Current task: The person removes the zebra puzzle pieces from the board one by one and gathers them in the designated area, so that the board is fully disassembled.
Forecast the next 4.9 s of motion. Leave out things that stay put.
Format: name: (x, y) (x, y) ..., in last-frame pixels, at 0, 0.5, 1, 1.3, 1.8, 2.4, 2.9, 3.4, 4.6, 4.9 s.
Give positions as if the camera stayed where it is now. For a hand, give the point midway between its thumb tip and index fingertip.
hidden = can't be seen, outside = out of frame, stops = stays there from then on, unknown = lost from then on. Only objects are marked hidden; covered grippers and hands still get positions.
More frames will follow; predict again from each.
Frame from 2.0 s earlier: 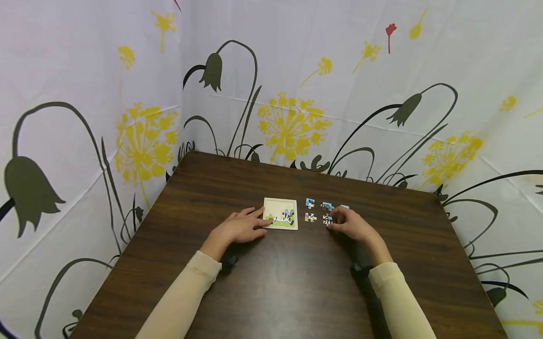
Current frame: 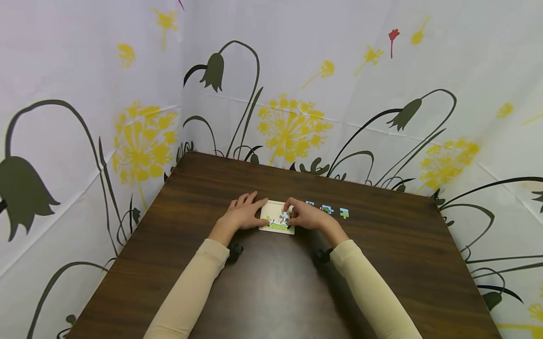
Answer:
blue-green puzzle piece with zebra rump: (286, 217) (286, 216) (287, 218) (286, 219) (285, 220) (306, 215) (339, 225) (348, 229) (344, 227) (344, 226)
right hand: (275, 216) (277, 214) (277, 219) (276, 222) (276, 222) (298, 214) (332, 223) (340, 225) stops

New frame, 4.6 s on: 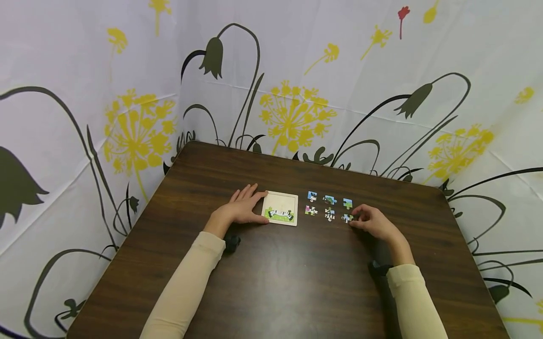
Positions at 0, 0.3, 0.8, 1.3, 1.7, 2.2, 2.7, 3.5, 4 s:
green corner puzzle piece with zebra front leg: (270, 215) (270, 215) (270, 215) (270, 214) (271, 214) (270, 213) (271, 213) (273, 214) (299, 221)
right hand: (340, 218) (340, 218) (321, 204) (263, 210) (261, 212) (260, 212) (263, 210) (264, 207) (290, 215)

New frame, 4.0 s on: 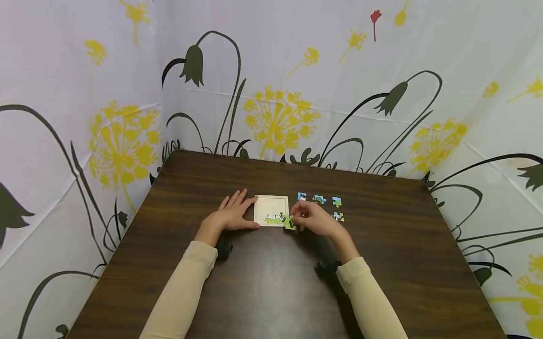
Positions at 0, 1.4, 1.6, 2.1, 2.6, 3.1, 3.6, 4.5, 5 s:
green corner puzzle piece with zebra front leg: (289, 223) (301, 227) stops
right hand: (281, 218) (293, 228) (293, 228) (293, 227) (271, 216) (261, 216) stops

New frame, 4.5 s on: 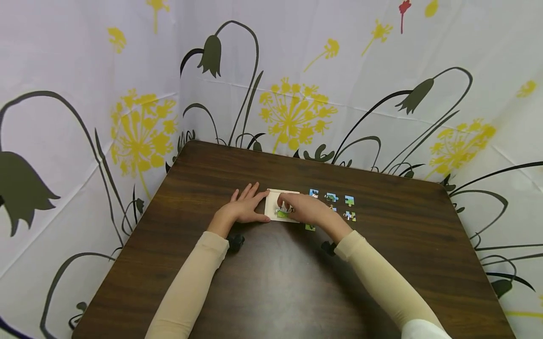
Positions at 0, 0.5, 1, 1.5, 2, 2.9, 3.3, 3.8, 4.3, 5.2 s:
green edge puzzle piece with zebra belly: (282, 212) (282, 212) (293, 215) (329, 224) (331, 228) stops
right hand: (272, 211) (272, 208) (287, 208) (322, 215) (326, 221) (324, 228) (323, 218) (289, 210) (282, 212) (284, 208)

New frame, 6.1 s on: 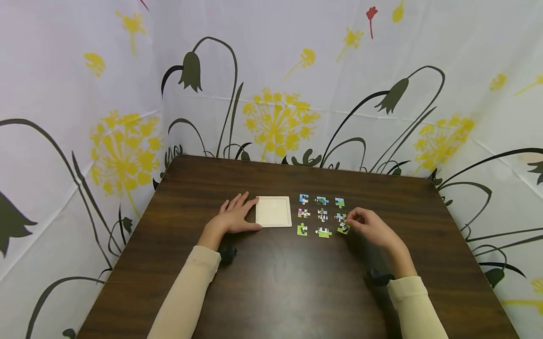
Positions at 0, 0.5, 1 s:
right hand: (335, 222) (332, 227) (332, 233)

